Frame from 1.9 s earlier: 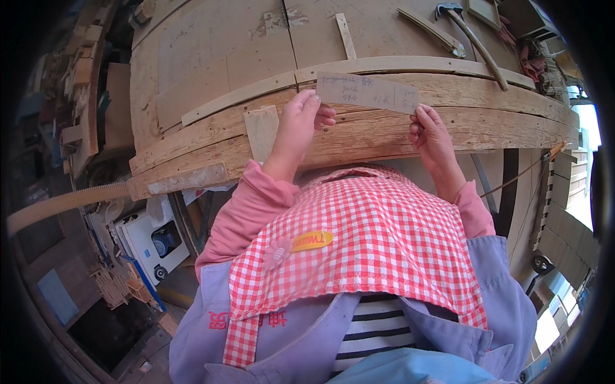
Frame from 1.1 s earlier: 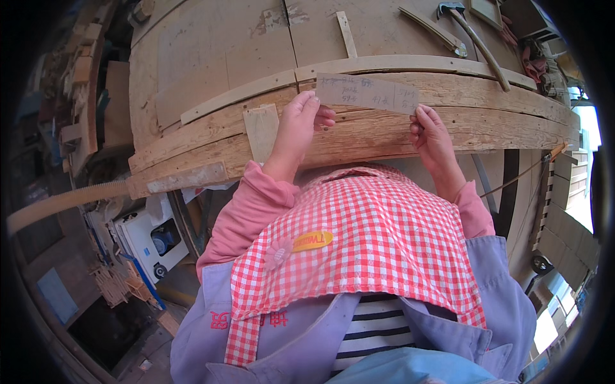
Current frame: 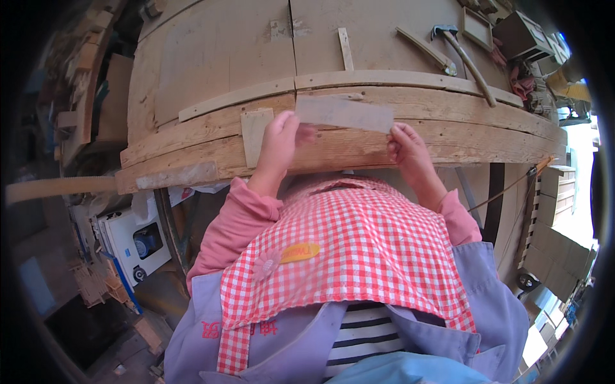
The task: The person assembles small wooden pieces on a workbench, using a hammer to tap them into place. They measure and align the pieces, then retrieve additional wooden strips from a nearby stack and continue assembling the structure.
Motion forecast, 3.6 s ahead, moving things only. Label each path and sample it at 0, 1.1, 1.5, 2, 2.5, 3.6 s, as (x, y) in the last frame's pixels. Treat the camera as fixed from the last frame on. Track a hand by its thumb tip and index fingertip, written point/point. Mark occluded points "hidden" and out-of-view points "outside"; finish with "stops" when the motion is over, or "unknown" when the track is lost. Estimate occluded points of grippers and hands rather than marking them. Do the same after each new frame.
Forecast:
grey rectangular card with handwritten notes: (344, 114) (186, 154) (186, 154) hidden hidden hidden
left hand: (295, 116)/(305, 119) (198, 202)/(204, 201) (292, 291)/(297, 289) (306, 293)/(310, 291) (292, 322)/(294, 319) (259, 296)/(259, 299)
right hand: (396, 128)/(391, 128) (302, 199)/(301, 200) (250, 235)/(252, 235) (224, 255)/(229, 255) (226, 305)/(230, 303) (243, 280)/(244, 275)

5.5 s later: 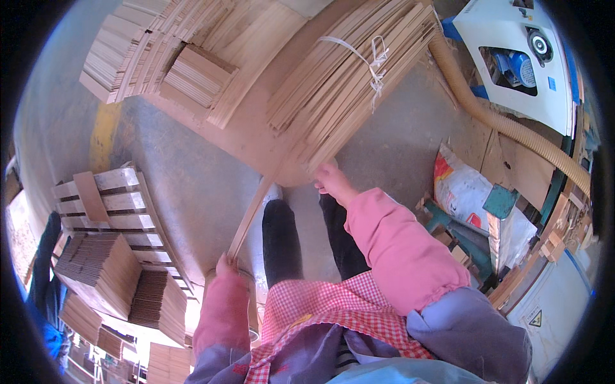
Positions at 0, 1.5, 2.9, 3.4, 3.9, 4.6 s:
handful of long thin wooden strips: (266, 184) (157, 149) (273, 67) (303, 77) (287, 85) (203, 140)
left hand: (233, 254)/(231, 251) (239, 235)/(237, 237) (280, 139)/(266, 131) (301, 152)/(293, 145) (296, 173)/(287, 161) (239, 217)/(236, 216)
right hand: (316, 171)/(315, 171) (325, 137)/(330, 143) (307, 129)/(299, 106) (326, 143)/(320, 120) (303, 100)/(296, 92) (265, 170)/(260, 167)

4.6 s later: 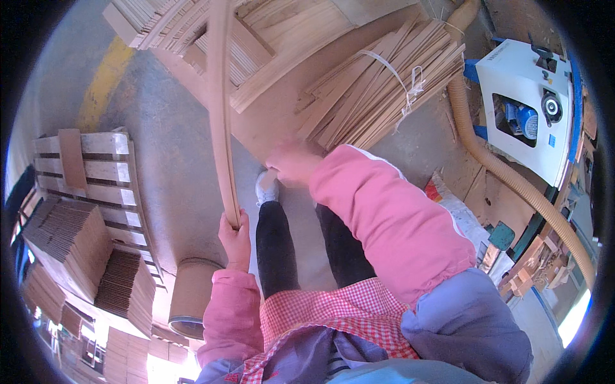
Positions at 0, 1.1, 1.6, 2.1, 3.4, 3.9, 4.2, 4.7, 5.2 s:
handful of long thin wooden strips: (221, 120) (299, 151) (328, 244) (354, 222) (453, 144) (400, 213) (271, 189) (253, 136) (299, 75)
left hand: (243, 213)/(239, 211) (291, 214)/(290, 203) (339, 279)/(340, 268) (343, 339)/(340, 326) (334, 282)/(326, 267) (267, 299)/(258, 288) (247, 298)/(240, 299) (248, 260)/(244, 262) (288, 189)/(286, 189)
right hand: (278, 167)/(273, 163) (258, 296)/(247, 293) (329, 194)/(309, 195) (351, 202)/(344, 207) (462, 206)/(443, 180) (521, 163)/(508, 173) (380, 186)/(358, 174) (340, 202)/(332, 201) (323, 150)/(325, 150)

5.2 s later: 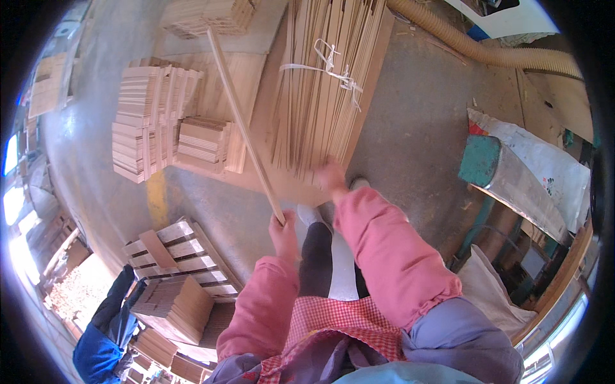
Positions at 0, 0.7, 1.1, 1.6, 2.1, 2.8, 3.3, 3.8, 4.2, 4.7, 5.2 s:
handful of long thin wooden strips: (244, 130) (254, 135) (250, 127) (284, 118) (289, 134) (327, 146) (314, 216) (233, 239) hidden hidden hidden
left hand: (290, 214)/(289, 214) (288, 181)/(288, 182) (288, 188)/(287, 188) (309, 189)/(310, 185) (306, 196)/(306, 196) (309, 199)/(300, 192) (298, 288)/(298, 279) (278, 340)/(281, 325) outside unknown
right hand: (313, 164)/(321, 162) (322, 170)/(326, 171) (316, 162)/(323, 163) (313, 171)/(320, 173) (311, 194)/(318, 195) (306, 209)/(308, 213) (314, 233)/(307, 229) (216, 275)/(212, 264) unknown

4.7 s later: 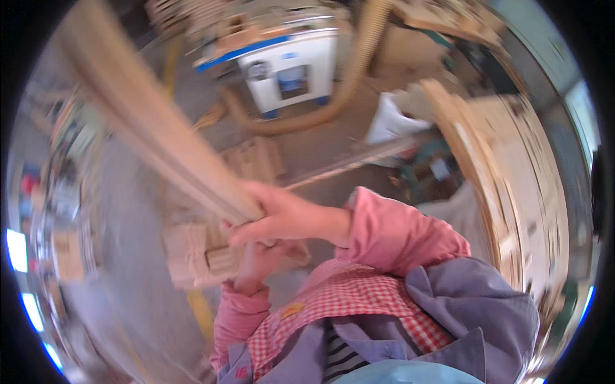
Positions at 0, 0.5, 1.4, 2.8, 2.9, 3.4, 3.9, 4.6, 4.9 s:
handful of long thin wooden strips: (187, 161) (518, 127) (548, 144) (539, 288) (533, 302) (524, 317) (514, 345) (530, 352) (508, 372)
left hand: (293, 238)/(287, 218) (509, 158)/(507, 139) (522, 170)/(527, 161) (509, 273)/(506, 278) (506, 286)/(505, 290) (502, 310)/(503, 309) (500, 327)/(499, 328) (513, 361)/(510, 363) (515, 374)/(508, 379)
right hand: (237, 238)/(226, 208) (522, 153)/(516, 132) (531, 146)/(532, 142) (542, 286)/(542, 284) (537, 301)/(538, 300) (531, 367)/(535, 359) (545, 344)/(541, 345) (495, 345)/(491, 349) (459, 374)/(457, 373)

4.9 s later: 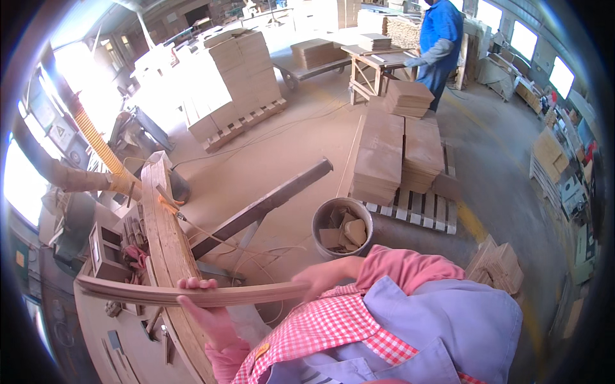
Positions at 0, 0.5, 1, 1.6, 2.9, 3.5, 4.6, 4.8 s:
handful of long thin wooden strips: (195, 298) (234, 259) (236, 188) (247, 166) (256, 166) stops
left hand: (182, 299)/(187, 283) (200, 254)/(206, 244) (227, 180)/(233, 180) (240, 156)/(243, 158) (248, 156)/(251, 158) (246, 157)/(249, 161) stops
right hand: (305, 303)/(295, 295) (333, 262)/(326, 263) (308, 212)/(306, 217) (311, 161)/(312, 155) (309, 154)/(310, 160) (306, 150)/(312, 151) (300, 168)/(306, 171) (296, 163)/(303, 173)

